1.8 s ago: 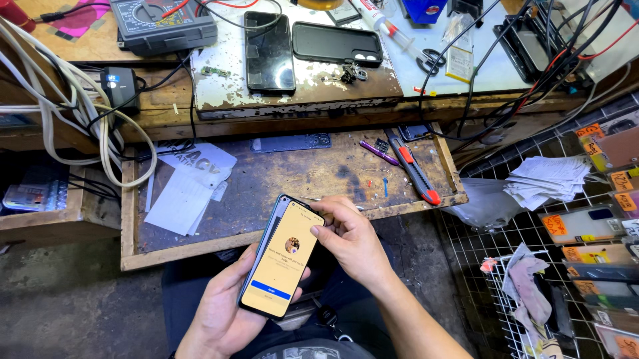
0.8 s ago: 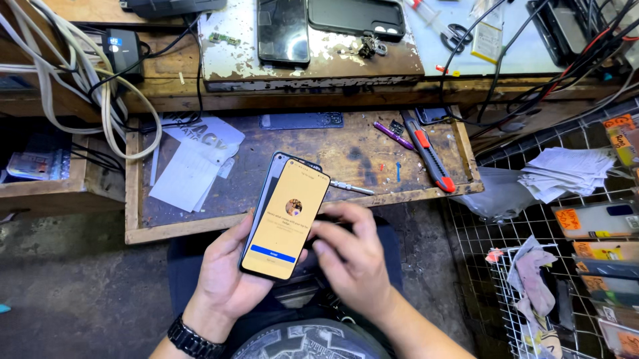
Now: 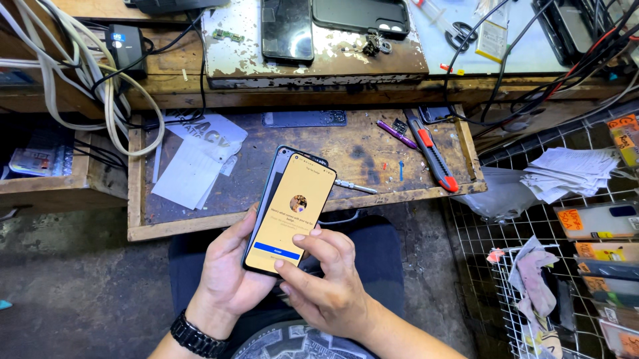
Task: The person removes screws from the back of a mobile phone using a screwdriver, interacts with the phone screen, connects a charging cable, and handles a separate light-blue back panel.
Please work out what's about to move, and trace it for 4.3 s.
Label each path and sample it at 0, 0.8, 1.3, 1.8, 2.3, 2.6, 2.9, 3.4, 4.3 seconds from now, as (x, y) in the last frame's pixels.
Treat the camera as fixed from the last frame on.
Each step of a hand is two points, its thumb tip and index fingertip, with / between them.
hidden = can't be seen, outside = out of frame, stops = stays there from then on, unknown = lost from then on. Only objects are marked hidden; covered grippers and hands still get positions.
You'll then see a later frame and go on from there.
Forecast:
right hand: (285, 286)/(278, 265) (289, 284)/(283, 263) (295, 287)/(290, 267) (313, 246)/(322, 218) (287, 267)/(290, 229) (303, 256)/(311, 227) (308, 257)/(316, 231) (323, 243)/(329, 219) (310, 257)/(321, 220)

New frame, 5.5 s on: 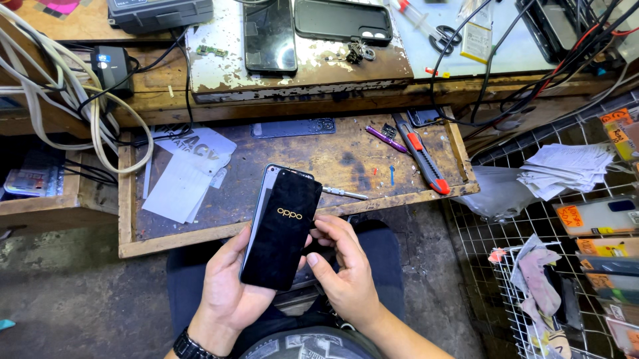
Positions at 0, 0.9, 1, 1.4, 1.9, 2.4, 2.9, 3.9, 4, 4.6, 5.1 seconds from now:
teal smartphone with open back: (280, 227) (292, 267) (288, 279) (257, 308) (151, 340) (138, 330) (139, 322) outside (73, 348) (121, 328) outside
white charging cables: hidden hidden hidden (143, 181) (143, 181) (163, 155) (118, 220) outside outside outside outside
left hand: (246, 226)/(285, 216) (258, 266)/(288, 266) (266, 284)/(289, 270) (257, 326)/(254, 291) (152, 348)/(145, 324) (147, 335)/(132, 315) (144, 330)/(133, 304) outside/(52, 346) outside/(62, 336) (114, 336)/(109, 314) outside/(103, 335)
right hand: (311, 257)/(317, 222) (321, 240)/(322, 210) (317, 251)/(315, 225) (270, 283)/(263, 261) (201, 235)/(203, 217) (168, 197)/(193, 178) (156, 275)/(165, 266) outside/(233, 347) (296, 344)/(273, 322) outside/(289, 330) (325, 324)/(320, 313)

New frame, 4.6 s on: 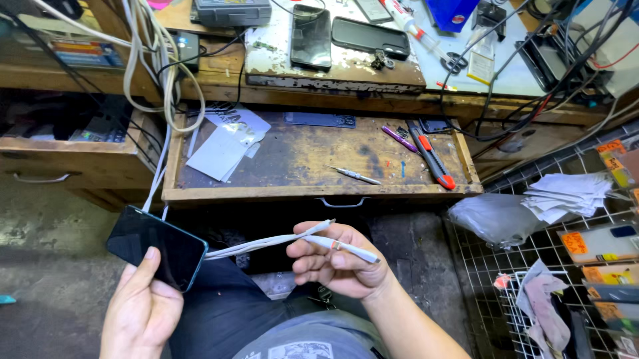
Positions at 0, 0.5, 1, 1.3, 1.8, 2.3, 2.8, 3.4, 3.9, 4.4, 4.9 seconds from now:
teal smartphone with open back: (157, 247) (153, 267) (166, 252) (169, 246) (145, 248) (161, 212) (237, 191) (222, 190) (210, 207) (230, 196) (231, 185)
white charging cables: (262, 243) (258, 240) (232, 241) (228, 237) (226, 236) (247, 246) (245, 263) (245, 253) (264, 213) (289, 194) (291, 192)
left hand: (152, 251)/(149, 235) (151, 270)/(145, 245) (151, 253)/(157, 239) (156, 248)/(161, 228) (163, 255)/(139, 231) (180, 228)/(171, 206) (232, 197)/(241, 186) (240, 212)/(201, 183) (220, 221)/(204, 185) (249, 222)/(211, 180) (250, 210)/(207, 166)
right hand: (338, 258)/(300, 226) (326, 238)/(322, 231) (243, 284)/(242, 270) (232, 279)/(234, 263) (232, 273)/(234, 259) (252, 269)/(250, 239) (265, 213)/(257, 201) (245, 219)/(240, 210) (259, 207)/(249, 194) (260, 201)/(247, 205) (265, 198)/(252, 196)

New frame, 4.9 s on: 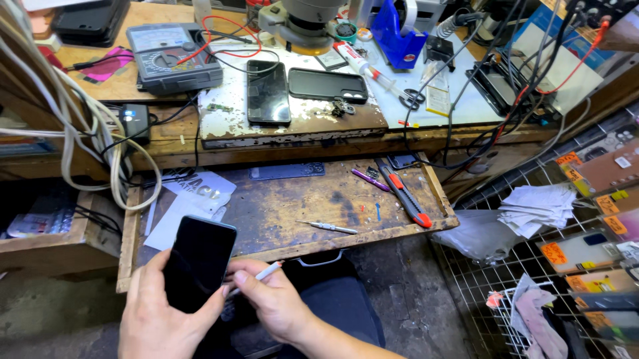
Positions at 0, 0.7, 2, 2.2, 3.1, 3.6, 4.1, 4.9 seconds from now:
teal smartphone with open back: (198, 267) (189, 243) (220, 290) (220, 292) (218, 286) (210, 308) (184, 303) (199, 318)
white charging cables: (262, 274) (240, 327) hidden hidden hidden outside outside outside
left hand: (222, 292)/(169, 250) (210, 265)/(155, 231) (200, 313)/(205, 304) (202, 322)/(205, 314) (223, 329)/(181, 290) (223, 324)/(204, 276) (146, 303)/(208, 279) (154, 320)/(223, 292)
right hand: (237, 276)/(223, 275) outside/(270, 355) (270, 246)/(254, 248) (269, 245)/(254, 244) (257, 257)/(242, 255) (250, 268)/(229, 271) (238, 279)/(230, 273) (228, 278)/(224, 265)

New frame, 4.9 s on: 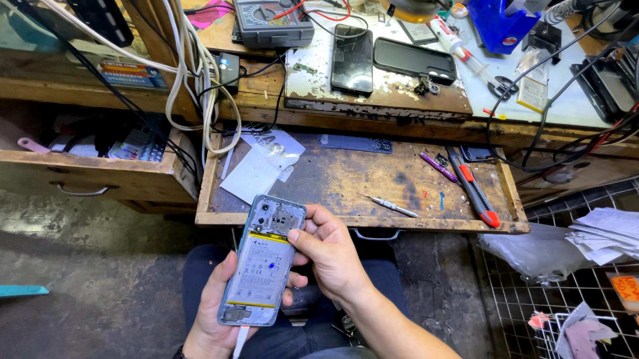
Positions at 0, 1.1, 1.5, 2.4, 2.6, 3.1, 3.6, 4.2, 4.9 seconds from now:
teal smartphone with open back: (262, 260) (289, 249) (297, 242) (304, 242) (305, 243) (304, 247) stops
white charging cables: (241, 342) (277, 323) (284, 310) (289, 309) (290, 311) (287, 313) (256, 244) stops
slim silver metal tool: (392, 206) (387, 205) (375, 211) (349, 205) (349, 204) (345, 209) (341, 213) (340, 216) (342, 220)
left hand: (227, 251)/(285, 243) (287, 245)/(291, 229) (295, 239)/(294, 221) (304, 241)/(300, 217) (305, 243)/(302, 219) (302, 246)/(300, 222) (303, 257)/(299, 226) stops
right hand: (292, 231)/(288, 218) (391, 210)/(395, 204) (384, 217)/(385, 208) (358, 220)/(352, 205) (360, 223)/(351, 202) (346, 215)/(345, 209) (345, 216)/(352, 212) (344, 228)/(345, 221) (344, 233)/(345, 220)

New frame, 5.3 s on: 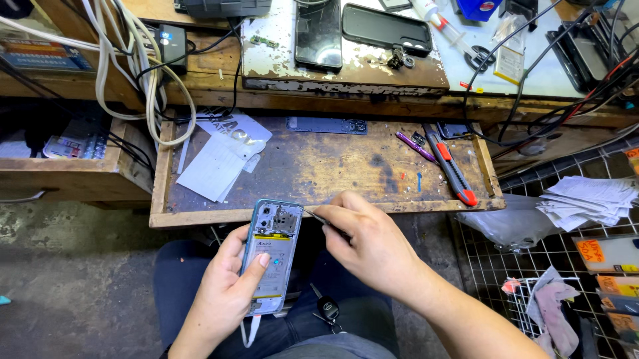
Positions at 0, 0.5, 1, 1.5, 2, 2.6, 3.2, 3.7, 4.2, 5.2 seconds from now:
white charging cables: (251, 334) (254, 337) (257, 336) (264, 336) (266, 334) (266, 331) (271, 323) (266, 336) (266, 335) hidden
slim silver metal tool: (319, 219) (312, 219) (357, 210) (337, 192) (320, 188) (313, 190) (314, 188) (315, 186) (314, 184) (328, 181)
left hand: (268, 254)/(269, 228) (271, 257)/(272, 232) (270, 254)/(270, 227) (276, 249)/(261, 207) (277, 247)/(261, 207) (276, 249)/(263, 207) (277, 251)/(261, 210) (277, 248)/(264, 207) (278, 247)/(264, 206) (273, 257)/(259, 212)
right hand: (325, 233)/(317, 215) (322, 237)/(313, 218) (352, 216)/(345, 206) (339, 200)/(354, 168) (317, 197)/(329, 168) (308, 199)/(315, 174) (302, 200)/(302, 168) (310, 199)/(319, 164) (310, 198)/(317, 160) (320, 189)/(336, 157)

